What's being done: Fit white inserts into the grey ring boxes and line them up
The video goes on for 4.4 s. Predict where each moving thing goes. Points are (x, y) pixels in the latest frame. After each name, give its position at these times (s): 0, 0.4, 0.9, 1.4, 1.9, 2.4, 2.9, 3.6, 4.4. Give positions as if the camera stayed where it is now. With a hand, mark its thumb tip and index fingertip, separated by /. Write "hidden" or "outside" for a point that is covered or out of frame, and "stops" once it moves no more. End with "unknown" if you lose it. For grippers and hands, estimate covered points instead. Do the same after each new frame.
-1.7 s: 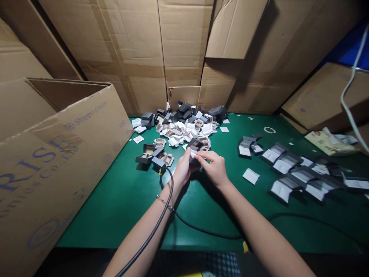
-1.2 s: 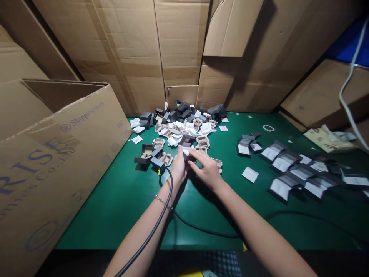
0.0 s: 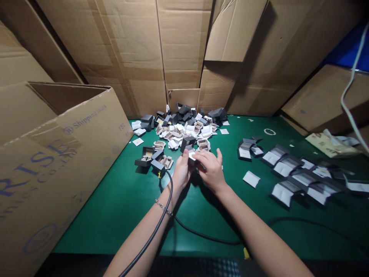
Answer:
grey ring box: (189, 150) (183, 151) (179, 154) (174, 155) (180, 153) (179, 152) (196, 161) (204, 165) (191, 158)
white slotted ring insert: (191, 155) (186, 155) (185, 160) (179, 159) (183, 158) (181, 155) (195, 161) (203, 169) (192, 165)
white square lid pad: hidden hidden hidden hidden hidden (201, 148) (201, 154) (203, 159) hidden
left hand: (187, 149)/(194, 154) (194, 154)/(191, 151) (187, 152)/(186, 152) (176, 150)/(175, 148) (179, 148)/(180, 146) (172, 146)/(183, 142) (189, 152)/(194, 151) (199, 154)/(202, 152) (193, 153)/(192, 150)
right hand: (199, 162)/(191, 158) (195, 164)/(187, 163) (191, 168)/(182, 167) (200, 161)/(195, 154) (189, 153)/(191, 152) (199, 151)/(198, 151) (202, 155)/(205, 154) (203, 156)/(202, 154) (205, 150)/(201, 147)

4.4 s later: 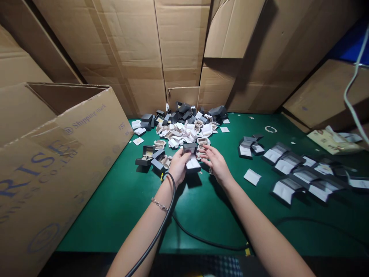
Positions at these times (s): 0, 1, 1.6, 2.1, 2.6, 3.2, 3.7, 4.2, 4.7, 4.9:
grey ring box: (191, 157) (221, 151) (231, 153) (237, 153) (242, 151) (242, 155) stops
grey ring box: (158, 162) (158, 162) (158, 162) (158, 162) (169, 157) (183, 152) (185, 153) (169, 147) (180, 151) (174, 150)
white slotted ring insert: (193, 164) (221, 155) (228, 158) (234, 158) (238, 158) (241, 159) stops
white slotted ring insert: (167, 162) (167, 162) (167, 162) (167, 162) (179, 165) (194, 169) (190, 167) (180, 164) hidden hidden
left hand: (194, 152)/(193, 149) (201, 155)/(201, 151) (200, 163)/(204, 160) (202, 165)/(207, 164) (177, 155)/(172, 142) (185, 157)/(189, 150) (183, 155)/(182, 151) (162, 145)/(163, 141) (172, 145)/(182, 144) (166, 147)/(176, 145)
right hand: (205, 149)/(201, 146) (226, 146)/(225, 142) (233, 150)/(234, 141) (242, 151)/(237, 143) (244, 150)/(245, 139) (210, 154)/(207, 149) (190, 171)/(191, 169) (186, 171)/(182, 159) (185, 165)/(181, 157) (184, 165)/(183, 156)

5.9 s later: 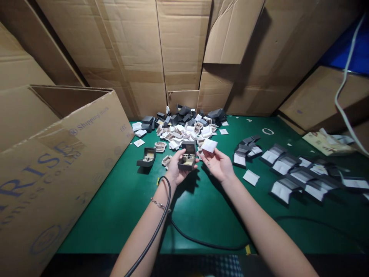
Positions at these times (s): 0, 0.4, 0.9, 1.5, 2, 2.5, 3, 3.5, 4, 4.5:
grey ring box: (187, 156) (199, 166) (201, 168) (195, 162) (187, 157) (189, 158) (186, 155) (191, 156) (190, 159) (193, 161)
white square lid pad: (209, 145) (210, 145) (208, 146) (216, 152) (205, 151) (205, 151) (203, 148) (191, 157) stops
left hand: (185, 150)/(193, 151) (198, 158)/(204, 160) (202, 161)/(207, 164) (194, 156)/(199, 157) (185, 149)/(192, 151) (188, 151)/(196, 152) (180, 147)/(189, 149) (184, 147)/(194, 149) (185, 145)/(193, 152) (190, 148)/(196, 154)
right hand: (213, 148)/(211, 147) (213, 148)/(208, 144) (212, 148)/(208, 146) (220, 149)/(218, 145) (211, 148)/(212, 150) (210, 148)/(213, 151) (207, 147)/(210, 151) (195, 164)/(196, 162) (192, 167)/(189, 168) (194, 170)/(189, 170)

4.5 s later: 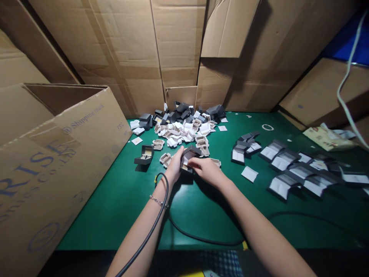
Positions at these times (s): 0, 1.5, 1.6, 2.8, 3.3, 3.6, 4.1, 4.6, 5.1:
grey ring box: (190, 158) (189, 153) (189, 153) (186, 154) (183, 154) (185, 154) (189, 154) (194, 154) (193, 152)
white square lid pad: (190, 156) (188, 153) (187, 153) (186, 153) (183, 152) (185, 152) (189, 152) hidden hidden
left hand: (187, 145)/(193, 151) (182, 145)/(188, 149) (182, 145)/(188, 149) (181, 144)/(187, 147) (176, 144)/(183, 148) unknown
right hand: (192, 167)/(186, 167) (185, 169)/(183, 165) (186, 168)/(184, 164) (185, 167)/(186, 165) (186, 167)/(186, 160) (186, 166)/(185, 158) (188, 163)/(188, 156) (189, 159)/(188, 157) (187, 161)/(191, 156)

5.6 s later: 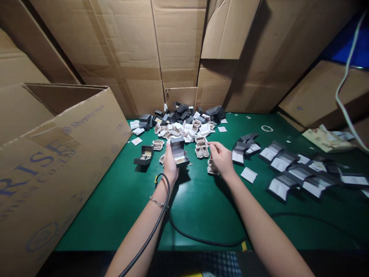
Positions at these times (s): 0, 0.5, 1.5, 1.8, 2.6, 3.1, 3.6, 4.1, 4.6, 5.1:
grey ring box: (183, 153) (176, 153) (185, 158) (185, 158) (185, 158) (185, 158) (185, 158) (181, 155) stops
white square lid pad: hidden (175, 147) (185, 154) (186, 154) (186, 155) (185, 153) (185, 153) (180, 150) stops
right hand: (209, 146)/(205, 146) (203, 154)/(204, 155) (206, 150)/(194, 151) (204, 150)/(195, 154) unknown

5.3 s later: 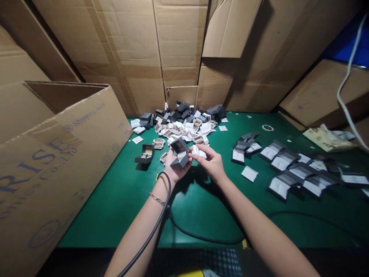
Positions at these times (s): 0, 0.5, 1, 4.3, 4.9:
grey ring box: (180, 155) (183, 152) (190, 152) stops
white slotted ring insert: (199, 152) (200, 154) (199, 156) (187, 160) (188, 160)
left hand: (177, 147)/(189, 144) (174, 146)/(185, 144) (180, 146)/(180, 141) (186, 147)/(189, 156) (182, 149)/(188, 154)
right hand: (193, 156)/(195, 147) (194, 156)/(195, 147) (192, 158)/(193, 151) (193, 166)/(184, 165) (188, 162)/(186, 162)

